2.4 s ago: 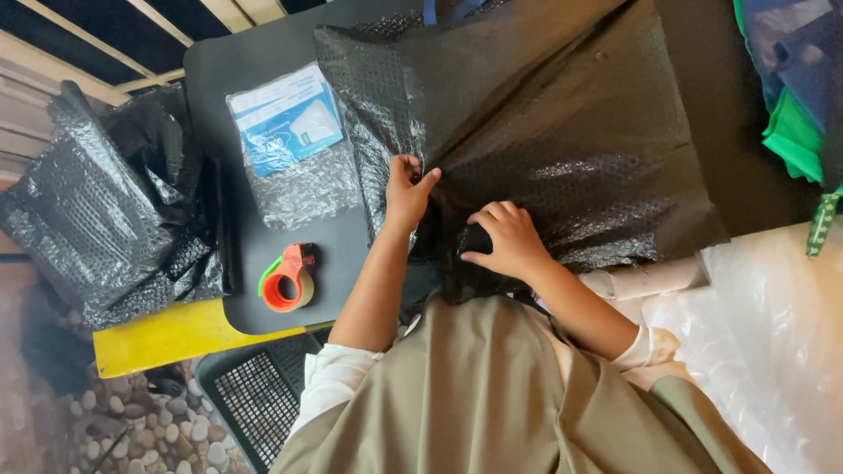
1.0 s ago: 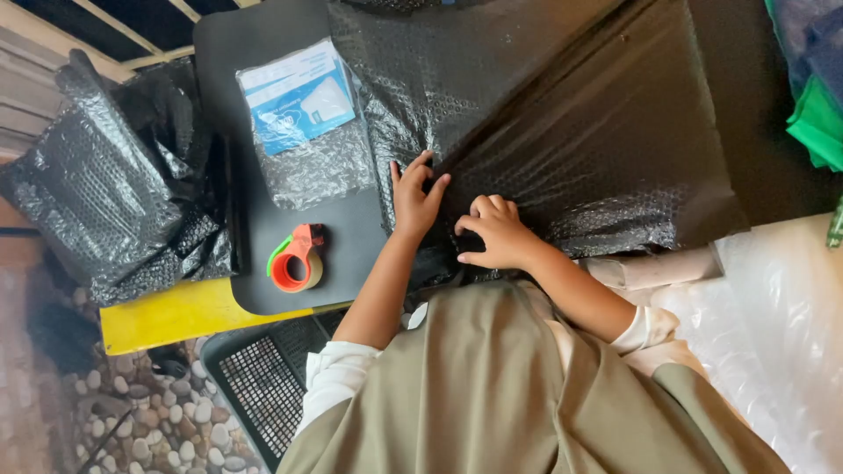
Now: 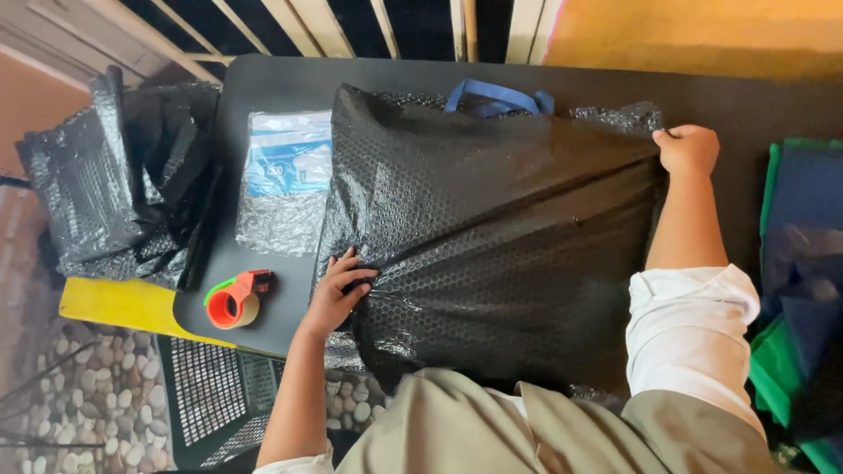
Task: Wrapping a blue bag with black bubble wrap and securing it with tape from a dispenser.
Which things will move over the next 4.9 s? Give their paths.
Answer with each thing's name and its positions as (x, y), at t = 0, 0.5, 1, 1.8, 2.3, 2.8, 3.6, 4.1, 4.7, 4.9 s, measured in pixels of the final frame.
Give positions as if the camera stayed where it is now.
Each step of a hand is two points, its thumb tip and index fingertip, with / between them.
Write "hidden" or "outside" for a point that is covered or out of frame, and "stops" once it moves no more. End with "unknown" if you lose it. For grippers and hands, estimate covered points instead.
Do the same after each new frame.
black bubble wrap around a blue bag: (487, 237) (488, 240) (490, 250) (447, 281) (455, 283) (446, 306) stops
orange tape dispenser: (237, 300) (237, 300) (237, 300) (237, 300) (237, 300) (237, 300) (226, 300) (333, 393) (358, 395) (361, 392)
left hand: (366, 285)/(377, 274) (372, 285)/(378, 273) (382, 301)/(378, 271) (346, 345)/(347, 293) (353, 357)/(363, 315) (323, 329)/(320, 296) (247, 311)/(215, 287) (331, 433)/(317, 339) (366, 437)/(348, 346) (369, 437)/(353, 347)
right hand: (658, 132)/(664, 141) (528, 131)/(532, 106) (404, 222)/(403, 183) (340, 342)/(356, 273) (368, 328)/(371, 301) (340, 351)/(365, 304) (381, 376)/(388, 340) (334, 413)/(352, 368) (368, 406)/(364, 400) (377, 405)/(376, 407)

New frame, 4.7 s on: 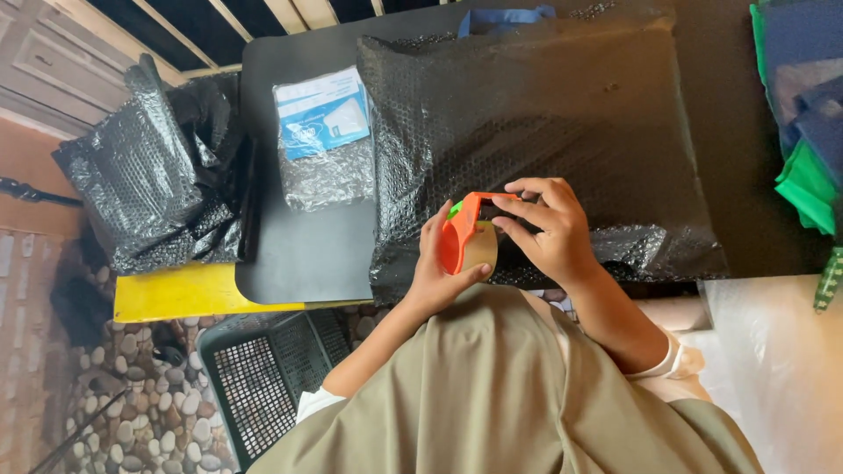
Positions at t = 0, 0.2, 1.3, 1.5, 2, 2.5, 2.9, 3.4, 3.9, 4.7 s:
orange tape dispenser: (470, 237) (472, 235) (481, 247) (484, 257) (496, 268) (490, 274) (492, 280) (474, 285) (432, 288) (302, 239)
clear tape strip: hidden hidden hidden hidden (550, 246) (574, 239) (560, 237) (519, 248) (496, 288) (498, 188)
left hand: (489, 268)/(448, 201) (491, 271)/(452, 203) (470, 260)/(465, 277) (490, 294)/(470, 289) (478, 296)/(457, 291) (470, 296)/(451, 298) (462, 300)/(452, 304) (447, 316)/(443, 315) (399, 327)/(410, 316) (330, 257)/(304, 249)
right hand: (496, 215)/(495, 200) (502, 215)/(505, 209) (499, 244)/(509, 240) (509, 244)/(526, 242) (566, 231)/(592, 241) (601, 207)/(631, 217) (580, 211)/(605, 214) (511, 230)/(522, 233) (486, 269)/(496, 271) (506, 179)/(513, 179)

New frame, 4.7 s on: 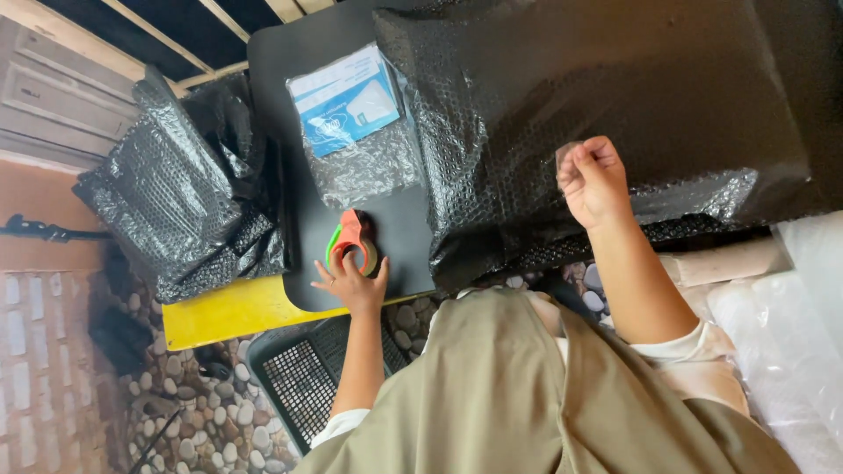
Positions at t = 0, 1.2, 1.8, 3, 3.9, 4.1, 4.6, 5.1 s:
black bubble wrap around a blue bag: (599, 112) (586, 97) (584, 100) (593, 103) (589, 114) (598, 93) (609, 55) (608, 61)
clear tape strip: (566, 161) (479, 108) (475, 115) (495, 84) stops
left hand: (384, 259)/(357, 256) (479, 148)/(471, 158) (478, 158)/(460, 141) (476, 160)/(458, 120) (473, 230)/(424, 196) (483, 209)/(432, 178) (486, 208)/(441, 187) (472, 236)/(454, 228)
right hand: (576, 150)/(584, 149) (482, 106)/(495, 104) (479, 119)/(491, 114) (474, 155)/(487, 114) (748, 159)/(789, 124) (748, 131)/(790, 98) (757, 125)/(815, 73) (785, 144)/(822, 84)

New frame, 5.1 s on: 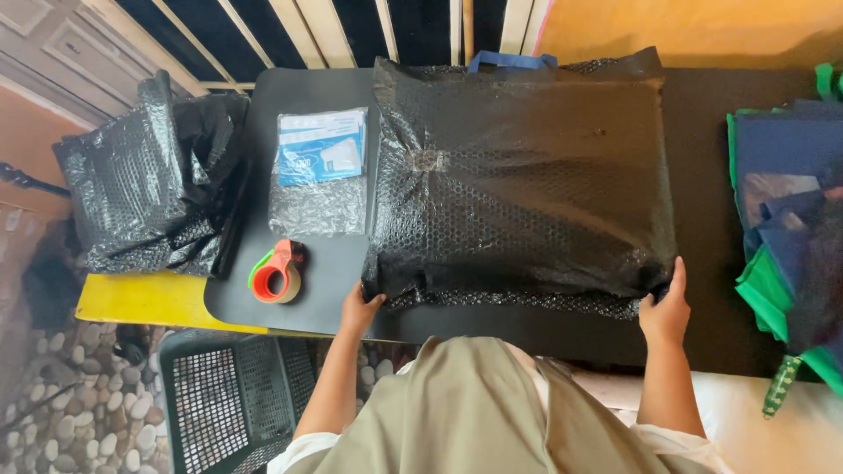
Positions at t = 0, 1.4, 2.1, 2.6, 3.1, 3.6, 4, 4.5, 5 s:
black bubble wrap around a blue bag: (520, 184) (531, 182) (537, 194) stops
orange tape dispenser: (277, 275) (277, 275) (278, 267) (340, 272) (421, 295) (417, 293) (421, 290) (434, 306) (431, 317)
clear tape strip: hidden hidden hidden hidden hidden hidden hidden (439, 303) (483, 273)
left hand: (385, 293)/(374, 281) (404, 316)/(412, 278) (295, 279)/(243, 254) (342, 298)/(319, 261) (419, 330)/(403, 270) (417, 321)/(406, 302) (407, 308)/(403, 319) (415, 328)/(404, 325) (409, 346)/(393, 340)
right hand: (651, 297)/(682, 257) (472, 327)/(483, 281) (479, 324)/(488, 284) (446, 305)/(445, 275) (423, 271)/(426, 251) (436, 263)/(441, 269) (432, 277)/(442, 276) (450, 296)/(461, 298) (505, 261)/(514, 265)

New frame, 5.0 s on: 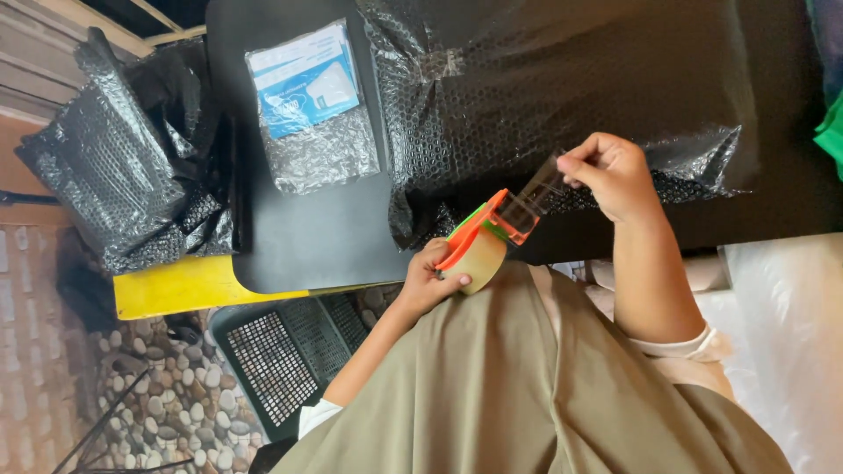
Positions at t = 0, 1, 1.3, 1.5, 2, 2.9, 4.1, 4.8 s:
orange tape dispenser: (482, 244) (378, 267) (242, 323) (229, 395) (267, 433) (300, 354) (324, 363) (321, 348)
clear tape strip: (541, 182) (469, 238) (358, 266) (300, 295) (272, 293) stops
clear tape strip: hidden hidden hidden hidden hidden hidden (299, 344) (264, 357)
left hand: (470, 279)/(448, 276) (368, 315)/(366, 302) (260, 363)/(259, 337) (249, 429)/(245, 405) (282, 464)/(280, 444) (324, 367)/(329, 378) (340, 367)/(345, 384) (340, 353)/(342, 372)
right hand: (561, 163)/(573, 165) (473, 220)/(478, 215) (363, 248)/(364, 240) (300, 275)/(301, 268) (279, 283)/(280, 278) (273, 328)/(266, 320) (299, 322)/(303, 313) (268, 328)/(278, 321)

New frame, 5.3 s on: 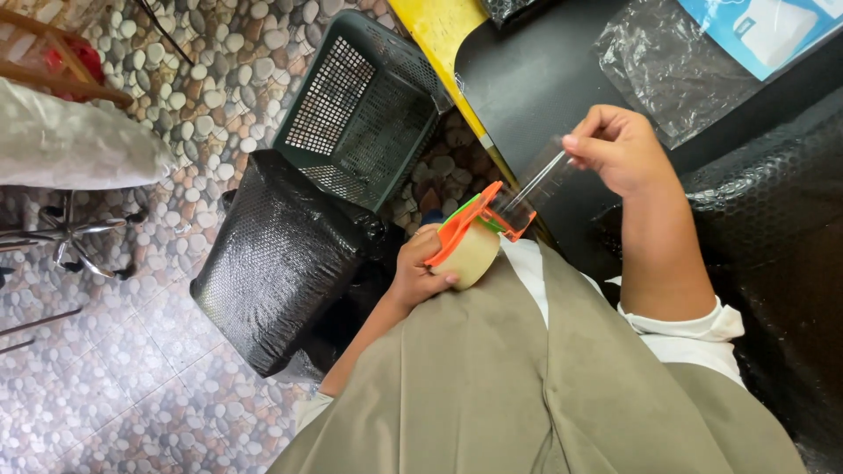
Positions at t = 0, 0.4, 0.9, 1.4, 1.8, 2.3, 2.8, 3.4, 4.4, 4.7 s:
orange tape dispenser: (472, 240) (467, 237) (426, 221) (404, 210) (420, 193) (450, 208) (448, 216) (463, 230) (407, 175) (402, 161)
clear tape strip: (543, 171) (512, 188) (467, 131) (463, 125) stops
clear tape strip: hidden hidden hidden hidden hidden hidden hidden (518, 177) (468, 160) (477, 151)
left hand: (460, 280)/(442, 266) (453, 281)/(440, 266) (417, 271)/(408, 258) (397, 249)/(395, 241) (415, 233)/(417, 231) (455, 242)/(438, 246) (449, 236)/(430, 251) (458, 256)/(430, 256) (392, 221)/(386, 210) (382, 193)/(385, 182)
right hand: (566, 142)/(582, 142) (508, 170)/(516, 174) (481, 118)/(493, 116) (472, 114)/(500, 94) (442, 158)/(446, 126) (482, 181)/(489, 182) (476, 212)/(487, 210) (536, 143)/(552, 147) (470, 152)/(479, 155) (483, 142)/(497, 143)

